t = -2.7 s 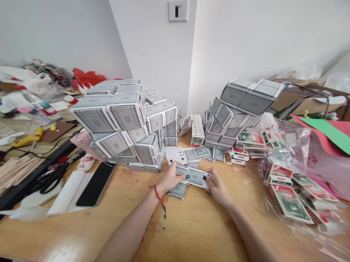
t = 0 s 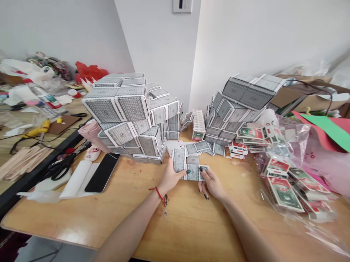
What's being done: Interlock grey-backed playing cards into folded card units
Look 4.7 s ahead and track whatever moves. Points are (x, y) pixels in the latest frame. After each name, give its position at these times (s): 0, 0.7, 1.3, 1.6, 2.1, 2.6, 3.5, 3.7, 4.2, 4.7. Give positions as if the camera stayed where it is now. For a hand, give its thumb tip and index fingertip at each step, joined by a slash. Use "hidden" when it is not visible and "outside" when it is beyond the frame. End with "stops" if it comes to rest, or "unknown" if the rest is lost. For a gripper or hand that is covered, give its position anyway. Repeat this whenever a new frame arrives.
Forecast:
left hand: (187, 170)/(180, 159) (186, 170)/(179, 157) (185, 170)/(179, 155) (185, 170)/(179, 156) (185, 169)/(180, 156) (186, 170)/(179, 156) (181, 170)/(173, 155) (182, 171)/(171, 152) (182, 171)/(170, 149) (181, 171)/(167, 150)
right hand: (201, 170)/(200, 174) (200, 169)/(201, 176) (199, 174)/(202, 181) (199, 173)/(202, 180) (200, 173)/(203, 180) (200, 173)/(202, 179) (200, 173)/(202, 181) (199, 174)/(202, 181) (200, 173)/(202, 180) (199, 176)/(201, 182)

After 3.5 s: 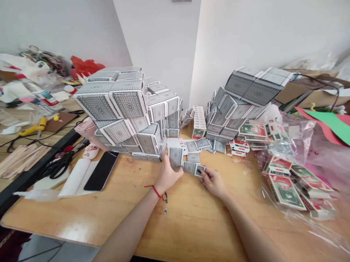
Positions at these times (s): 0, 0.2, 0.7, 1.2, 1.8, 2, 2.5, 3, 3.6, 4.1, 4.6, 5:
left hand: (181, 168)/(173, 153) (182, 169)/(171, 150) (182, 169)/(169, 147) (181, 169)/(166, 148) (181, 169)/(166, 148) (181, 169)/(167, 149) (181, 168)/(169, 148) (182, 161)/(180, 154) (182, 161)/(179, 154) (189, 168)/(190, 164) (178, 158)/(180, 152) (185, 165)/(181, 161)
right hand: (200, 172)/(202, 179) (199, 173)/(203, 180) (200, 172)/(203, 178) (199, 175)/(201, 180) (199, 175)/(199, 180) (199, 174)/(199, 180) (198, 171)/(198, 178) (200, 167)/(203, 177) (200, 167)/(202, 178) (210, 160)/(203, 161) (205, 163)/(202, 160) (204, 166)/(203, 170)

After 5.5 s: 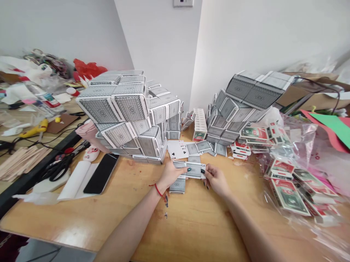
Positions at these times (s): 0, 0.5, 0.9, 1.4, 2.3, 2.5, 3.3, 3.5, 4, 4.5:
interlocked grey-backed card unit: (185, 173) (185, 174) (185, 174) (186, 173) (183, 174) (183, 174) (187, 174) (196, 167) (197, 170) (205, 167)
ten of clubs playing card: (173, 150) (173, 150) (173, 150) (173, 150) (173, 150) (173, 150) (173, 150) (173, 150) (176, 152) (181, 158)
left hand: (191, 170)/(187, 164) (192, 171)/(189, 163) (192, 170)/(188, 160) (191, 168)/(187, 160) (190, 168)/(189, 160) (190, 168)/(188, 161) (192, 169)/(191, 163) (181, 161)/(184, 156) (177, 165)/(182, 160) (179, 163)/(179, 152)
right hand: (202, 170)/(205, 174) (201, 170)/(205, 174) (201, 169)/(206, 174) (201, 169)/(203, 175) (199, 167)/(195, 177) (198, 169)/(194, 177) (202, 167)/(198, 166) (214, 161)/(209, 166) (214, 160)/(211, 169) (218, 161)/(220, 170)

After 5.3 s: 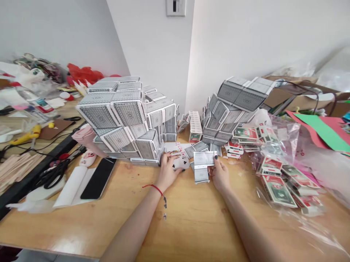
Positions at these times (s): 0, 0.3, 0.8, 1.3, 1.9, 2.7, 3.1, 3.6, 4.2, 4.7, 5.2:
interlocked grey-backed card unit: (203, 164) (198, 165) (202, 167) (202, 167) (198, 167) (197, 169) (196, 170) (196, 173) (197, 173) (198, 172) (202, 171)
ten of clubs playing card: (180, 162) (177, 166) (178, 164) (179, 164) (179, 169) (178, 171) (176, 175) (176, 177) (178, 177) (178, 176) (179, 170)
left hand: (181, 168)/(179, 157) (177, 165)/(177, 159) (175, 165)/(173, 157) (177, 165)/(175, 159) (177, 166)/(178, 162) (176, 167)/(178, 165) (178, 168)/(179, 166) (178, 170)/(179, 168) (179, 170)/(180, 169) (180, 169)/(178, 167) (182, 173)/(185, 172)
right hand: (216, 158)/(211, 164) (211, 159)/(209, 164) (212, 159)/(212, 163) (212, 159)/(212, 163) (207, 161)/(207, 163) (205, 163)/(205, 165) (204, 164)/(204, 166) (204, 165)/(204, 167) (204, 166)/(204, 168) (205, 164)/(206, 165) (204, 165)/(202, 164)

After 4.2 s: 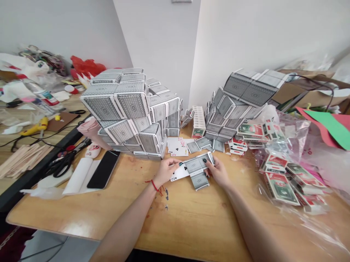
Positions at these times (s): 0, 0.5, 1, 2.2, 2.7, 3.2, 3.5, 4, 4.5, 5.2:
interlocked grey-backed card unit: (199, 168) (200, 167) (203, 166) (204, 170) (204, 171) (195, 154) (199, 157) (198, 156) (193, 161) (193, 162)
ten of clubs playing card: (179, 171) (180, 170) (181, 164) (185, 172) (184, 172) (178, 164) (185, 165) (184, 163) (178, 165) (177, 167)
left hand: (181, 165)/(182, 164) (181, 164)/(180, 162) (184, 167)/(187, 166) (189, 168)/(188, 172) (188, 167)/(189, 173) (180, 165)/(186, 161) (186, 173)/(192, 162) (185, 165)/(186, 162) (183, 165)/(182, 167) (183, 165)/(181, 169)
right hand: (205, 161)/(206, 163) (207, 159)/(207, 160) (206, 161)/(203, 160) (205, 161)/(200, 154) (203, 162)/(198, 157) (211, 163)/(207, 159) (209, 160)/(206, 154) (207, 160)/(206, 154) (204, 165)/(203, 157) (203, 167)/(202, 162)

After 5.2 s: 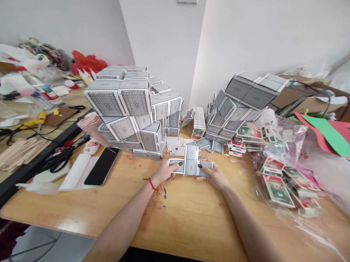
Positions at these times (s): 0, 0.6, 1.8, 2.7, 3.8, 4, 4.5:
ten of clubs playing card: (176, 166) (177, 167) (184, 175) (205, 177) (205, 161) (205, 164) (206, 164)
left hand: (182, 164)/(180, 169) (182, 166)/(179, 171) (184, 168)/(183, 160) (180, 161)/(183, 153) (183, 165)/(183, 157) (184, 166)/(183, 158) (185, 166)/(185, 161)
right hand: (202, 167)/(201, 162) (200, 167)/(200, 163) (210, 162)/(209, 155) (203, 166)/(199, 162) (204, 166)/(202, 164) (203, 168)/(203, 170) (205, 162)/(204, 165)

